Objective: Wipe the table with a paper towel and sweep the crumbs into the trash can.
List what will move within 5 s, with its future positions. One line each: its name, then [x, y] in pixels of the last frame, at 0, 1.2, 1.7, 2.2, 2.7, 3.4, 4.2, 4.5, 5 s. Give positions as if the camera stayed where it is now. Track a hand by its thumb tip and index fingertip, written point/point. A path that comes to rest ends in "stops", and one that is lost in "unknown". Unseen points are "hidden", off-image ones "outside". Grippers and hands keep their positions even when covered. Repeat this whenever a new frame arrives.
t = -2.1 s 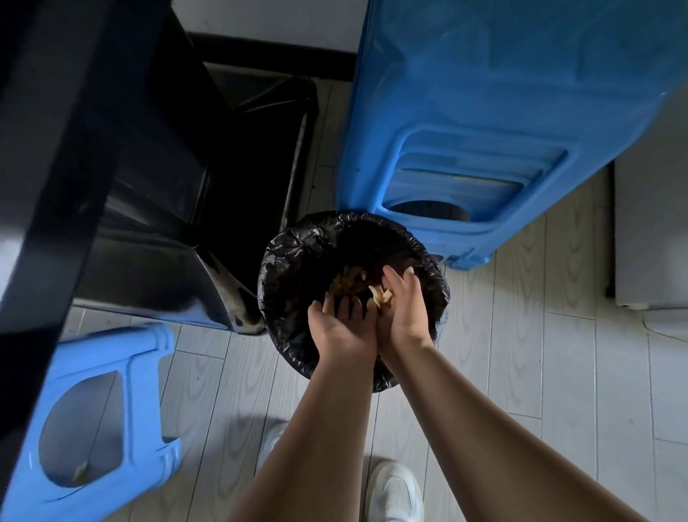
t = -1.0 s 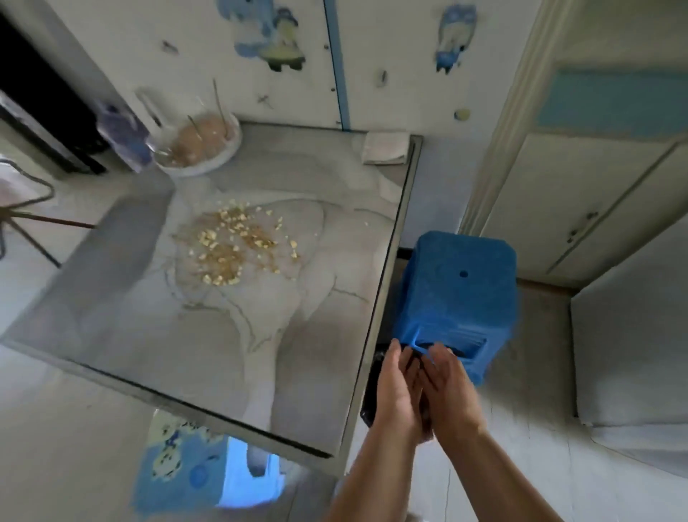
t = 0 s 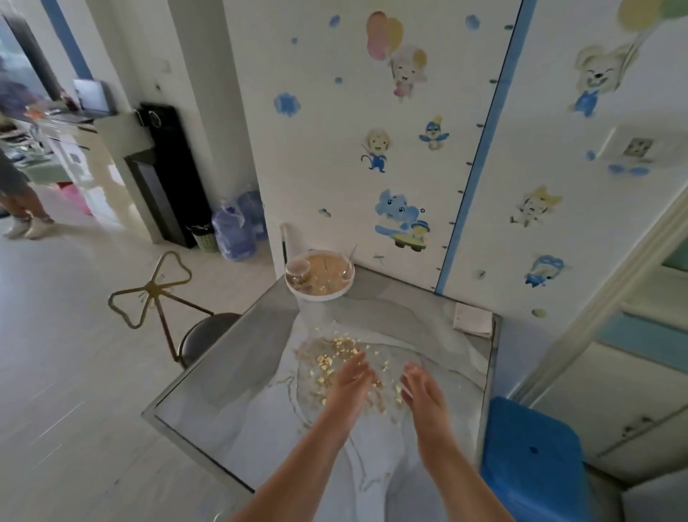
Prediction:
white paper towel: [473, 320] [471, 314] [463, 307] [425, 312] [344, 334] [351, 346] [359, 323] [350, 324] [359, 310]
left hand: [371, 379]/[369, 361] [425, 334]/[434, 323] [433, 303]/[436, 304] [432, 277]/[432, 284] [333, 287]/[329, 271] [358, 255]/[354, 254] [367, 232]/[372, 235] [367, 230]/[368, 231] [356, 261]/[360, 258]
right hand: [409, 370]/[403, 362] [462, 322]/[463, 319] [469, 298]/[471, 305] [436, 283]/[428, 288] [405, 328]/[390, 343] [384, 279]/[386, 274] [379, 261]/[391, 246] [374, 287]/[373, 286] [365, 281]/[367, 293]

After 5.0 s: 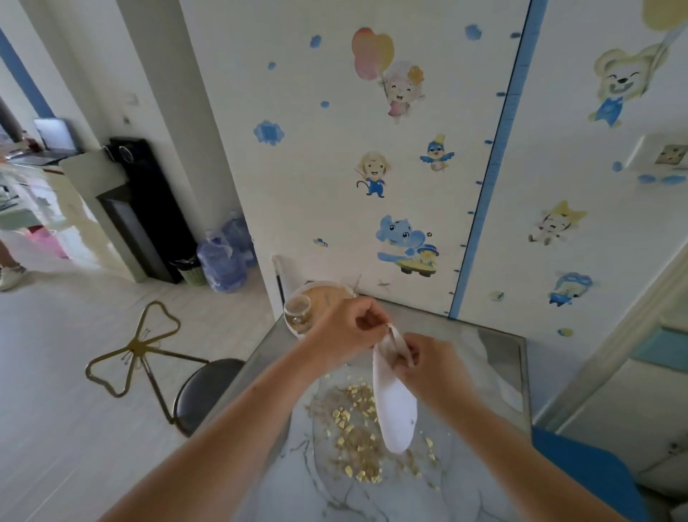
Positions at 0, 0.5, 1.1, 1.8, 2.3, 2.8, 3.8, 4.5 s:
white paper towel: [393, 393] [392, 359] [408, 296] [407, 345] [394, 343] [365, 350] [319, 371] [302, 395]
pile of yellow and brown crumbs: [360, 433] [360, 433] [360, 433] [360, 433] [360, 433] [360, 433] [357, 446] [352, 446]
left hand: [383, 331]/[388, 328] [359, 308]/[362, 306] [368, 293]/[369, 293] [386, 327]/[390, 316] [381, 351]/[388, 339] [354, 357]/[361, 343] [308, 381]/[315, 364] [297, 412]/[298, 392]
right hand: [395, 352]/[400, 366] [436, 363]/[433, 364] [439, 305]/[438, 307] [425, 346]/[427, 332] [389, 359]/[395, 345] [362, 360]/[366, 343] [322, 381]/[320, 362] [309, 404]/[303, 384]

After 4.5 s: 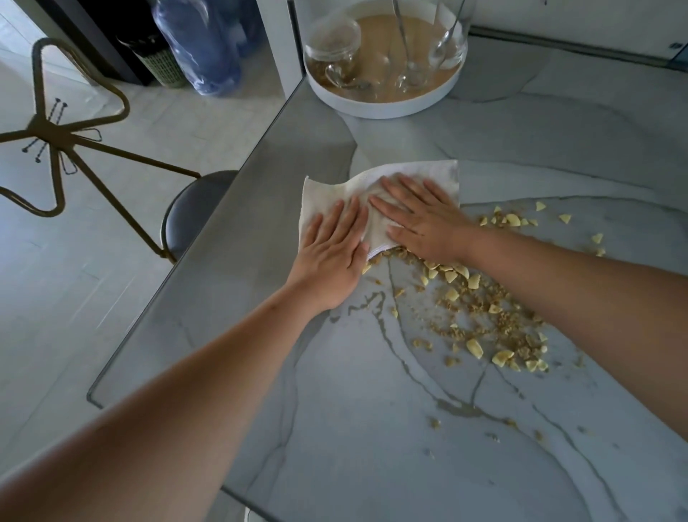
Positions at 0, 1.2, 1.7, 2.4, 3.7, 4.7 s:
white paper towel: [373, 210] [475, 235] [546, 256] [588, 332] [620, 332] [662, 343]
pile of yellow and brown crumbs: [478, 301] [581, 288] [626, 322] [658, 422] outside outside
left hand: [364, 240]/[361, 205] [505, 276]/[474, 235] [550, 299]/[539, 255] [565, 356]/[570, 347] [568, 336]/[602, 324] [597, 348]/[580, 337]
right hand: [392, 225]/[371, 191] [509, 230]/[469, 218] [593, 266]/[551, 243] [642, 362]/[611, 348] [687, 341]/[636, 318] outside

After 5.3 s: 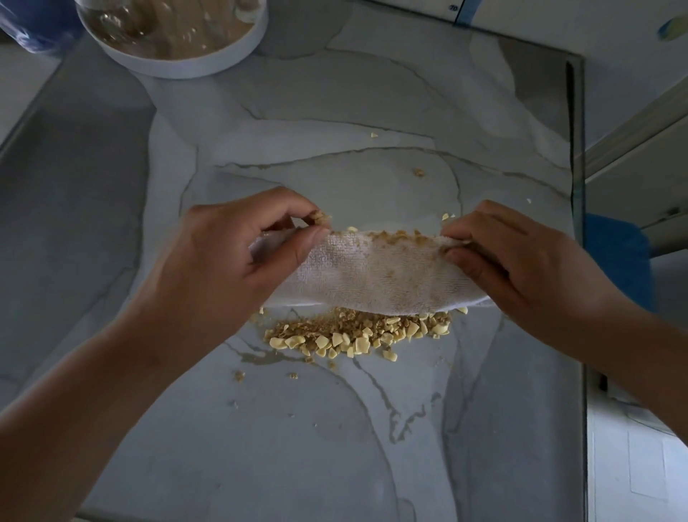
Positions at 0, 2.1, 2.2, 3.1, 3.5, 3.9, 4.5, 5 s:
white paper towel: [376, 271] hidden [265, 295] [206, 104] [139, 92] [174, 165] [221, 267] [274, 328]
pile of yellow and brown crumbs: [360, 332] [360, 332] [360, 332] [360, 332] [360, 332] [360, 332] [360, 332] [393, 411]
right hand: [453, 246]/[442, 244] [353, 314]/[340, 244] [329, 295]/[320, 250] [244, 65]/[270, 92] [188, 71]/[155, 74] [210, 163]/[203, 167] [266, 253]/[256, 265] [302, 286]/[293, 302]

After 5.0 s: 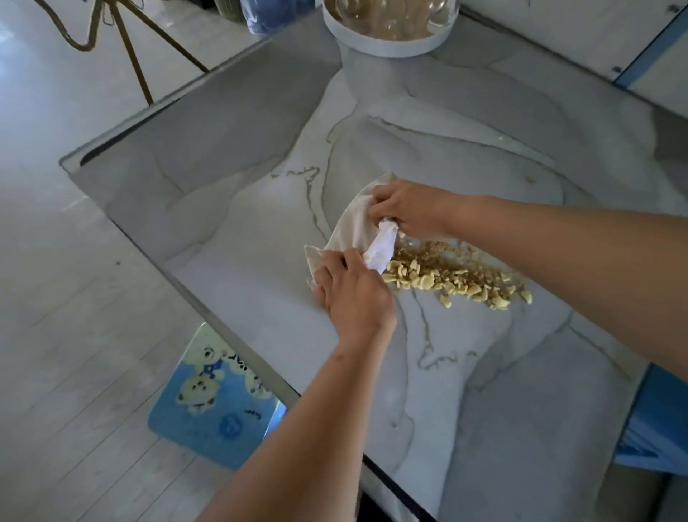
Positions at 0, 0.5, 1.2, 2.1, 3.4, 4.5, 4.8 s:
white paper towel: [357, 237] [397, 250] [486, 266] [540, 191] [585, 189] [529, 204] [526, 217]
pile of yellow and brown crumbs: [451, 277] [478, 279] [539, 297] [530, 303] stops
left hand: [362, 274]/[354, 261] [414, 286]/[403, 274] [500, 304]/[500, 302] [527, 206]/[528, 236] [612, 165]/[621, 191] [572, 162]/[520, 198] [537, 183]/[528, 212]
right hand: [392, 218]/[379, 228] [418, 226]/[409, 240] [511, 244]/[502, 258] [573, 184]/[562, 155] [592, 202]/[570, 214] [548, 204]/[524, 211] [562, 194]/[525, 207]

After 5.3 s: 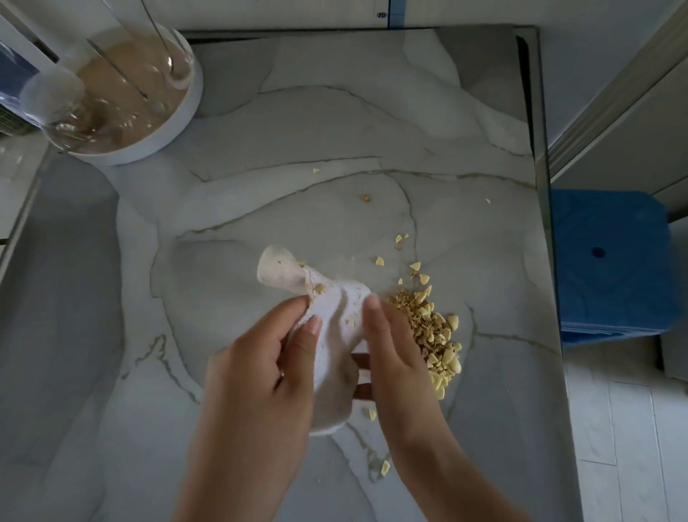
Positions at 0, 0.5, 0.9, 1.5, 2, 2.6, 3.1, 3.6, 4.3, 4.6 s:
white paper towel: [331, 334] [323, 325] [331, 297] [295, 224] [322, 161] [367, 247] [387, 297] [395, 331] [345, 251] [329, 223]
pile of yellow and brown crumbs: [430, 336] [430, 336] [430, 336] [430, 336] [430, 336] [427, 342] [423, 346] [424, 374] [432, 371] [432, 371]
left hand: [321, 316]/[333, 325] [311, 327]/[359, 320] [308, 317]/[355, 294] [260, 228]/[266, 238] [314, 158]/[302, 138] [354, 246]/[355, 228] [372, 297]/[385, 256] [376, 313]/[381, 290] [343, 275]/[330, 222] [322, 247]/[314, 213]
right hand: [371, 297]/[351, 294] [336, 289]/[328, 302] [341, 338]/[331, 242] [317, 180]/[317, 189] [334, 153]/[330, 131] [392, 253]/[391, 236] [431, 307]/[396, 282] [441, 335]/[426, 292] [372, 248]/[336, 206] [347, 210]/[319, 201]

